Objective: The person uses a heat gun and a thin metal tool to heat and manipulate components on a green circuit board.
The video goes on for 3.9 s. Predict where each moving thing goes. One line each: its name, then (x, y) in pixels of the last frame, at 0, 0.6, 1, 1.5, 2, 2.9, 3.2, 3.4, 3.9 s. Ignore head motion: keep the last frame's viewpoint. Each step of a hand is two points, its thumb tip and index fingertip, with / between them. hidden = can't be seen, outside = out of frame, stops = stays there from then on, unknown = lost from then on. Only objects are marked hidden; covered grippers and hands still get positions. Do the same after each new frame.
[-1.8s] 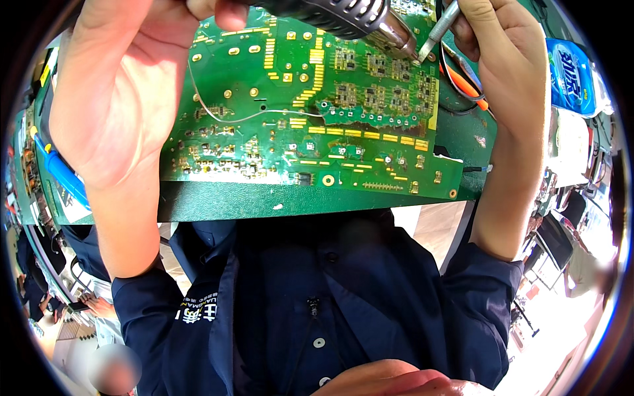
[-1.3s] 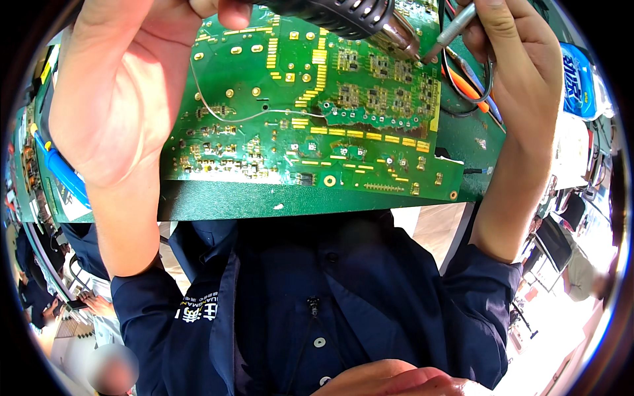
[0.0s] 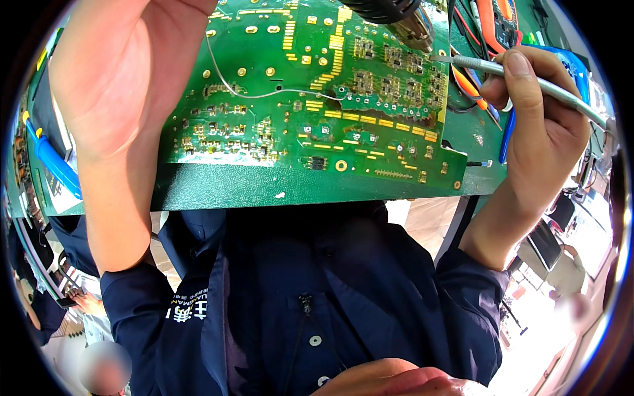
black heat gun with metal nozzle: (371, 8) (381, 10) (379, 8) (383, 11) (383, 11) (349, 7) (352, 6) (354, 5) (345, 1)
thin silver craft knife: (525, 79) (527, 78) (510, 73) (519, 76) (527, 75) (465, 153) (451, 157) (445, 155) (502, 138)
right hand: (512, 58)/(503, 47) (511, 59)/(501, 48) (510, 64)/(496, 44) (519, 63)/(499, 49) (534, 72)/(512, 52) (456, 137)/(454, 103) (446, 143)/(444, 102) (441, 140)/(438, 100) (491, 114)/(492, 85)

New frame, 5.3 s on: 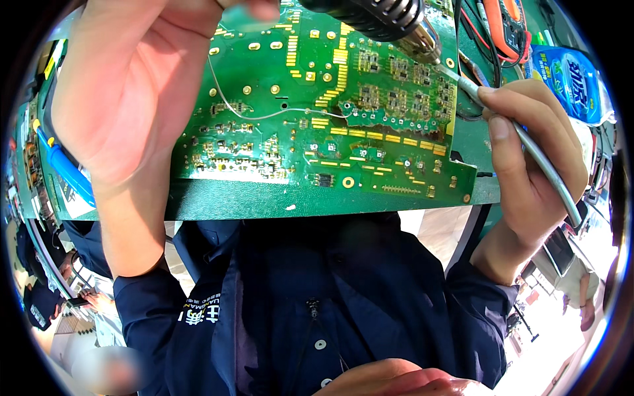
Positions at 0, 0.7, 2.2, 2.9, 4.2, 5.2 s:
black heat gun with metal nozzle: (357, 12) outside outside (334, 2) (366, 11) (359, 19)
thin silver craft knife: (517, 129) (568, 100) (561, 61) (549, 58) (460, 29) (449, 26)
right hand: (506, 117)/(495, 86) (561, 85)/(551, 40) (564, 79)/(550, 54) (550, 70)/(536, 49) outside/(449, 18) outside/(444, 18)

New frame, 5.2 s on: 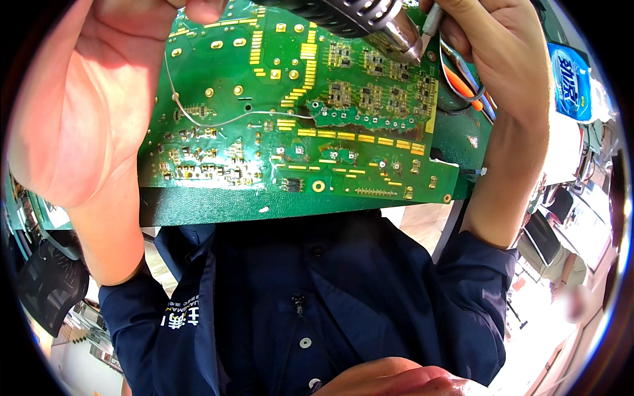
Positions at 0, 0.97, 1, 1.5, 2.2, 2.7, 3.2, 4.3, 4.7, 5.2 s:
black heat gun with metal nozzle: (332, 12) (321, 7) (321, 7) (318, 10) (325, 10) (325, 10) (329, 10) (325, 4) outside (298, 1)
thin silver craft knife: (434, 19) (491, 21) (488, 21) (446, 19) (438, 23) (434, 17) (442, 19) (518, 149) (475, 156) (446, 163)

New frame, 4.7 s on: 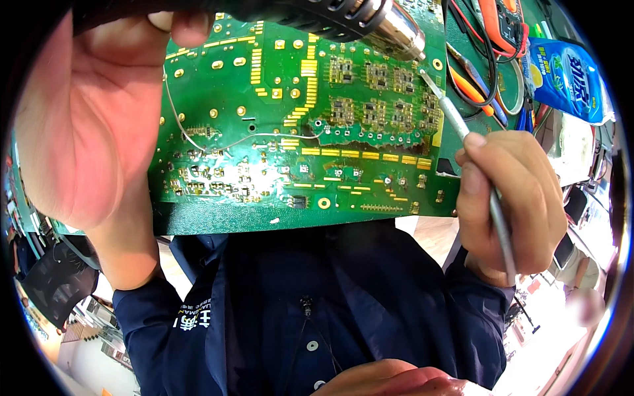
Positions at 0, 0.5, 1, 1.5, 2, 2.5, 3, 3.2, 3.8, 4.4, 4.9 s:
thin silver craft knife: (480, 166) (452, 174) (548, 106) (452, 22) (436, 22) (432, 23) (437, 19) (444, 22) (515, 118) (501, 82) (499, 89)
right hand: (476, 150)/(480, 132) (445, 156)/(454, 136) (557, 102)/(532, 70) outside/(462, 13) outside/(442, 10) outside/(446, 12) outside/(444, 11) outside/(447, 8) (511, 111)/(496, 74) (508, 85)/(483, 52) (507, 91)/(479, 54)

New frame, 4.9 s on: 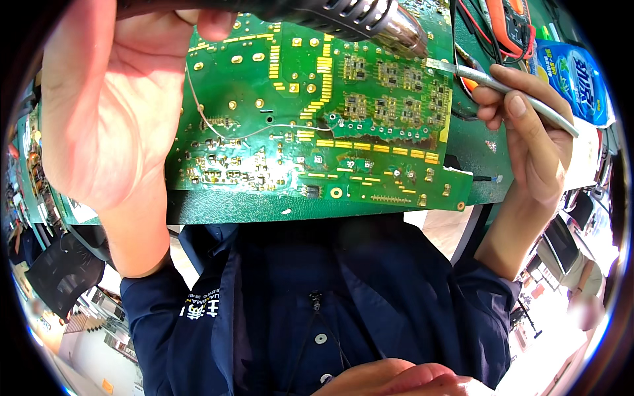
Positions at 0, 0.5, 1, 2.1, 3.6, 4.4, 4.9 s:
black heat gun with metal nozzle: (317, 11) (321, 12) (325, 15) (329, 16) (318, 13) (328, 17) (326, 14)
thin silver craft knife: (508, 90) (514, 109) (491, 151) (500, 149) (474, 23) (463, 20) (463, 17)
right hand: (515, 93)/(489, 56) (512, 113)/(503, 76) (493, 148)/(489, 116) (500, 143)/(494, 109) outside outside outside

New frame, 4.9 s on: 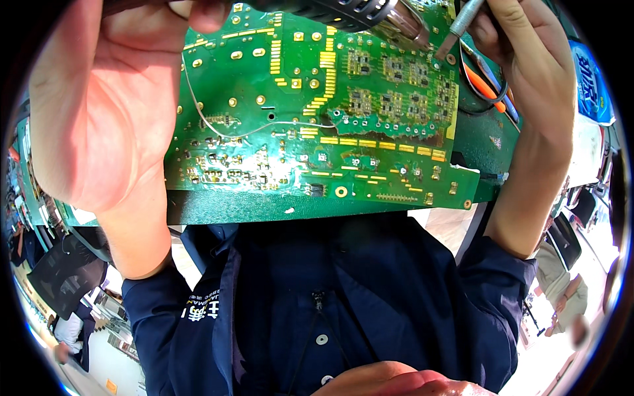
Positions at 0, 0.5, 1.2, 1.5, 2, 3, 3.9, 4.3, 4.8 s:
black heat gun with metal nozzle: (329, 9) (330, 10) (332, 12) (325, 7) (335, 12) (353, 12) (353, 12) (348, 13) (360, 15)
thin silver craft knife: (469, 13) (475, 16) (521, 28) (529, 168) (443, 171) (539, 90) (524, 52) (522, 173) (445, 173)
right hand: outside outside (543, 33)/(513, 15) (510, 155)/(511, 103) (442, 154)/(437, 118) (526, 69)/(507, 52) (535, 49)/(498, 25) (493, 127)/(491, 87) (444, 155)/(436, 113)

